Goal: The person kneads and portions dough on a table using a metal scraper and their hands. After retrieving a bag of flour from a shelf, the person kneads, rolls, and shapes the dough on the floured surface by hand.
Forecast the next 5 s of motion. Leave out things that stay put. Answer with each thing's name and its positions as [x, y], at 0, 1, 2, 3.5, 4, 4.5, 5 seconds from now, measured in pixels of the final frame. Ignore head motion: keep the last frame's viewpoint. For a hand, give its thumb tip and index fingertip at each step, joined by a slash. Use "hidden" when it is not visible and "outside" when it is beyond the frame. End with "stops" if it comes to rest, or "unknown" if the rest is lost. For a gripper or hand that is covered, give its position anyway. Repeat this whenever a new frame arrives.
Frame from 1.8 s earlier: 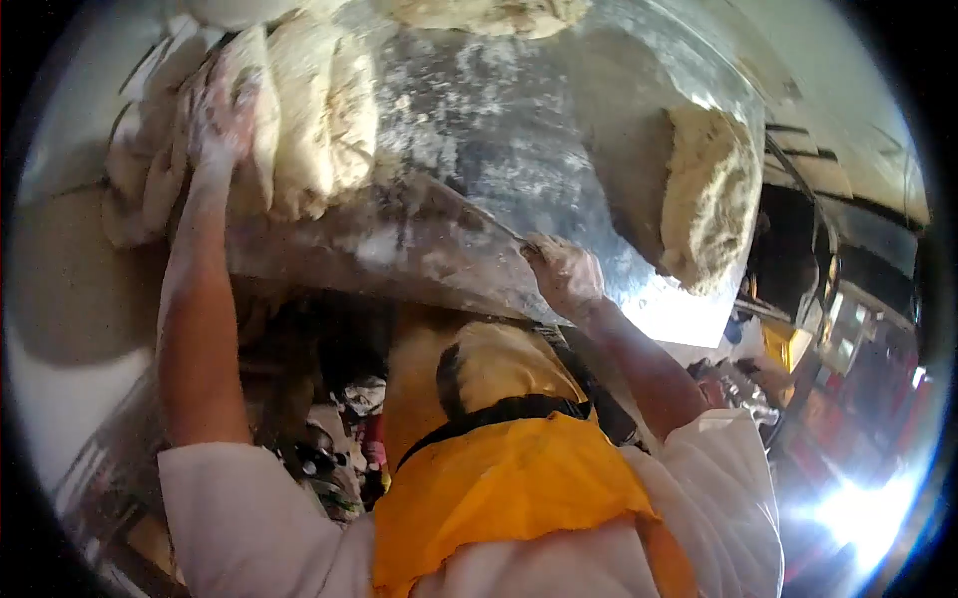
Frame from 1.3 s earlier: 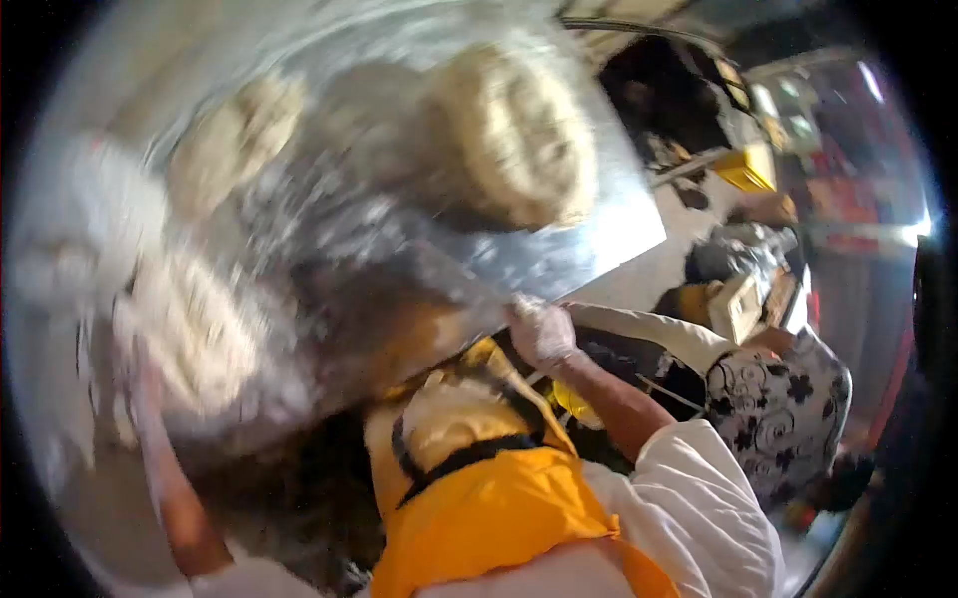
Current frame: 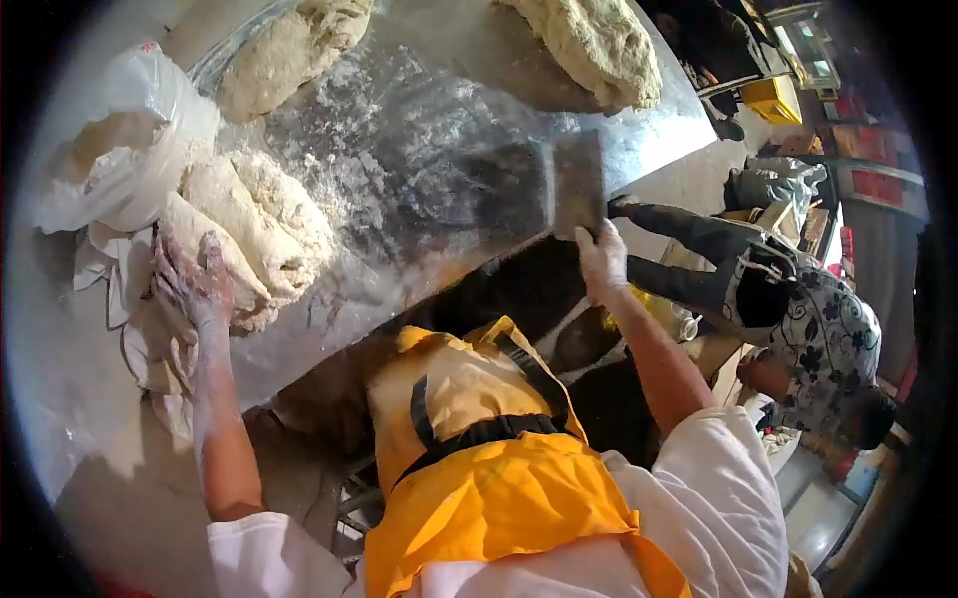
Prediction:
metal dough scraper: [578, 187] [404, 286] [369, 319] [659, 134] [659, 134] hidden hidden
left hand: [211, 239]/[167, 230] [215, 244]/[169, 229] [222, 255]/[171, 236] [326, 313]/[280, 306] [421, 442]/[412, 439] [508, 529]/[485, 526] outside
right hand: [562, 233]/[567, 228] [451, 313]/[452, 299] [380, 329]/[376, 320] [591, 167]/[581, 143] [548, 178]/[530, 152] [522, 214]/[498, 196] [537, 329]/[519, 308]

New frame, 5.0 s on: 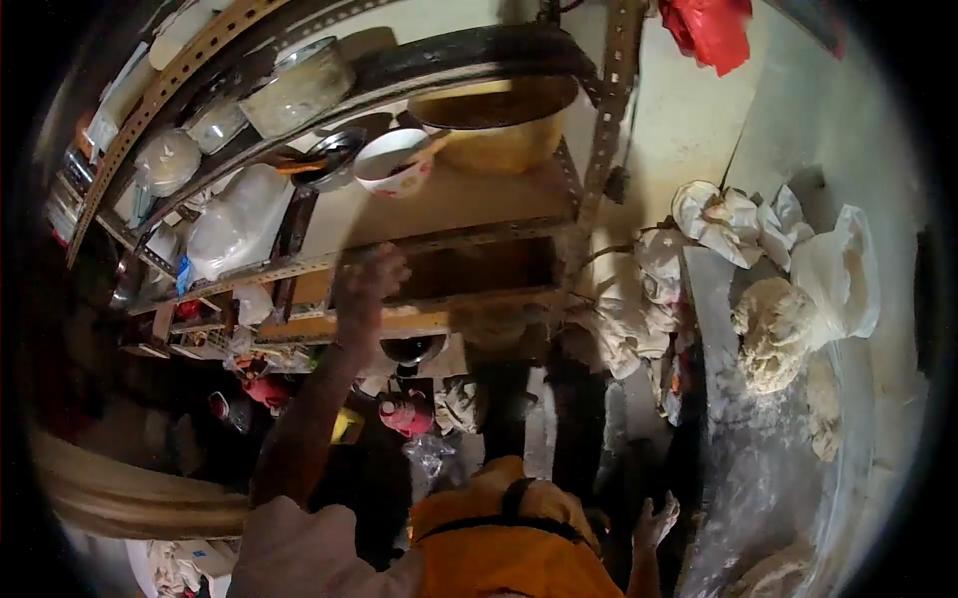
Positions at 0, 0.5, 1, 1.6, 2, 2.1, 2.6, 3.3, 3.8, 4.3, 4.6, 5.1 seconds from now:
round flour-crusted tin: [296, 90] [296, 90] [302, 84] [292, 76] [334, 62] [333, 62] [324, 66] stops
left hand: [384, 270]/[393, 252] [295, 213]/[286, 199] [281, 116]/[252, 88] [273, 137]/[250, 106] [319, 83]/[300, 57] [303, 86]/[284, 57] [209, 119]/[195, 107] [245, 200]/[227, 179] [229, 212]/[206, 196] [168, 156]/[144, 150] [159, 149]/[143, 143] [234, 252]/[216, 230]
right hand: [651, 500]/[671, 492] [625, 492]/[631, 491] [611, 488]/[620, 483] [610, 496]/[613, 497] [613, 488]/[614, 494] [623, 488]/[622, 490] [617, 504]/[628, 496] [620, 511]/[622, 512] [614, 500]/[622, 498] [617, 502]/[623, 503] [622, 509]/[628, 510] [595, 464]/[606, 464]

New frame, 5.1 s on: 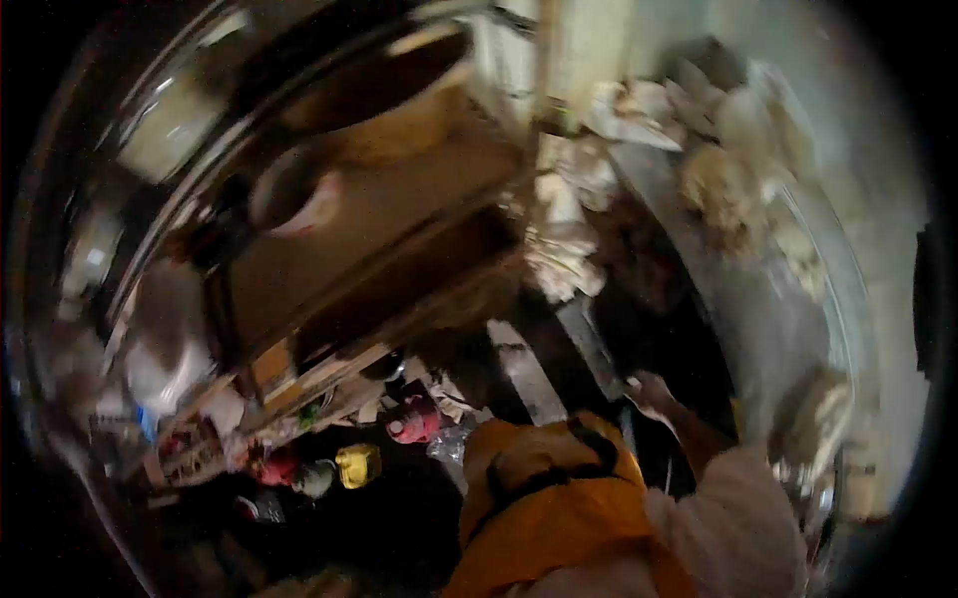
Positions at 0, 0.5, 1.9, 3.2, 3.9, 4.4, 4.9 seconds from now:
flour tub in a clear plastic bag: hidden hidden [786, 289] [776, 291] [748, 292] [763, 302] [769, 303]
left hand: [177, 392]/[146, 377] [494, 405]/[475, 379] [768, 270]/[773, 268] [759, 271]/[765, 268] [750, 258]/[747, 258] [742, 284]/[748, 278] [752, 286]/[755, 282]
right hand: [623, 390]/[631, 384] [617, 397]/[618, 384] [766, 366]/[764, 366] [791, 311]/[793, 305] [741, 303]/[741, 292] [773, 302]/[768, 300] [777, 303]/[773, 304]

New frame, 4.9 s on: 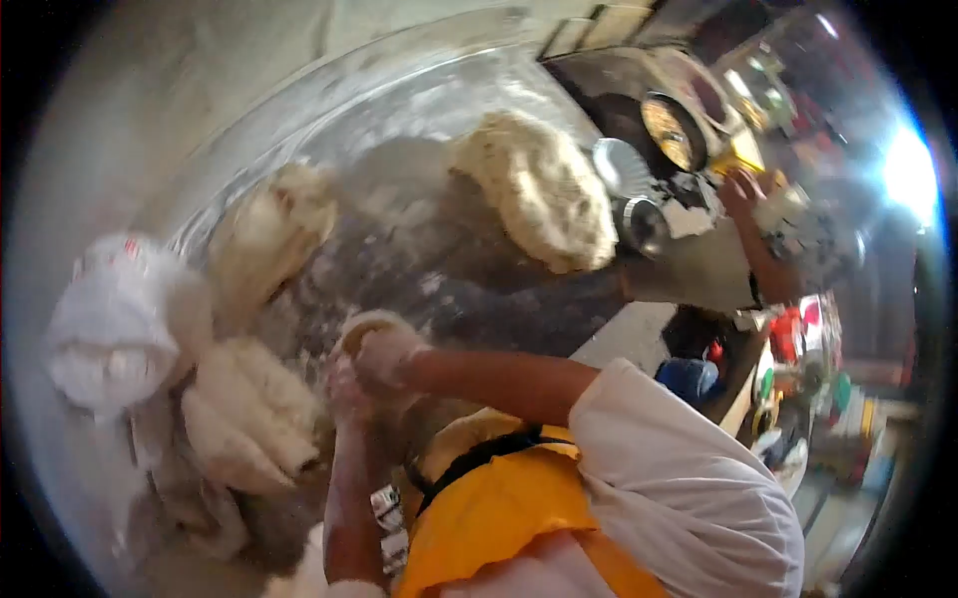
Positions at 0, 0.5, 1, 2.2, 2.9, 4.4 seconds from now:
flour tub in a clear plastic bag: [377, 356] [387, 353] [387, 357] [370, 401] [359, 392] [500, 591]
left hand: [354, 371]/[342, 352] [352, 362]/[345, 346] [358, 367]/[342, 344] [350, 423]/[342, 409] [344, 435]/[337, 422] outside
right hand: [383, 371]/[381, 364] [394, 372]/[391, 369] [375, 368]/[373, 360] [367, 262]/[370, 232] [403, 308]/[390, 280] [432, 402]/[413, 381]

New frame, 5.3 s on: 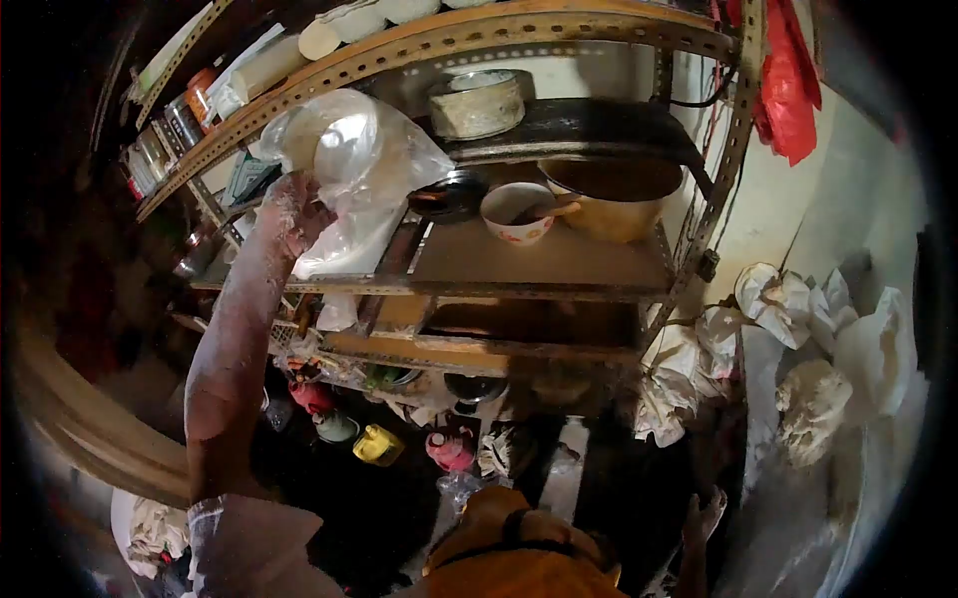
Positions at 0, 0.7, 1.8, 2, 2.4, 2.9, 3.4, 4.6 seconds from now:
flour tub in a clear plastic bag: [347, 152] [386, 121] hidden hidden hidden hidden hidden hidden
smaller oval lump of dough: [843, 488] [843, 488] [843, 488] [843, 488] [843, 488] [846, 501] [809, 545] [812, 547]
left hand: [310, 173]/[322, 168] [358, 97]/[366, 93] [754, 484]/[757, 478] [791, 484]/[793, 481] [815, 464]/[826, 450] [840, 475]/[852, 459] [801, 501]/[802, 489] [815, 547]/[826, 546]
right hand: [698, 499]/[717, 487] [688, 544]/[705, 540] [769, 566]/[781, 567] [770, 555]/[782, 552] [817, 540]/[821, 552] [850, 524]/[851, 528] [809, 567]/[814, 577] [811, 562]/[817, 571]

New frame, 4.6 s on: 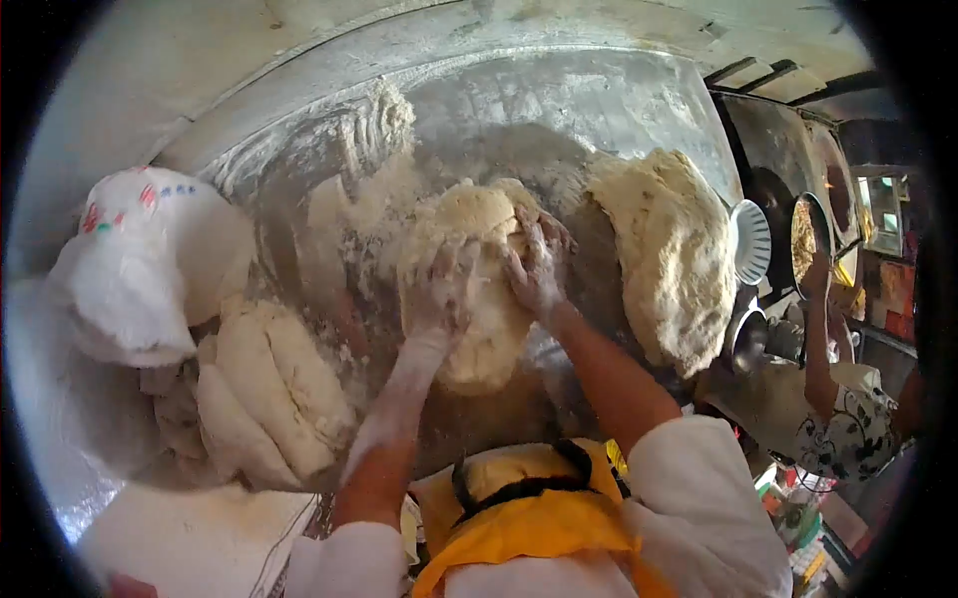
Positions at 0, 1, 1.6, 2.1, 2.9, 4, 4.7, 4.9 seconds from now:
smaller oval lump of dough: [472, 284] [472, 312] [481, 280] [471, 319] [473, 329] [443, 308] [451, 317] [447, 294]
left hand: [472, 288]/[470, 251] [434, 246]/[429, 212] [449, 244]/[443, 213] [433, 314]/[429, 287] [444, 341]/[436, 316] [411, 329]/[388, 302] [431, 258]/[410, 232] [416, 233]/[397, 212]
right hand: [503, 255]/[521, 211] [498, 311]/[491, 273] [461, 245]/[467, 202] [471, 341]/[462, 292] [482, 361]/[479, 308] [452, 344]/[424, 303] [405, 246]/[438, 198] [390, 209]/[419, 165]

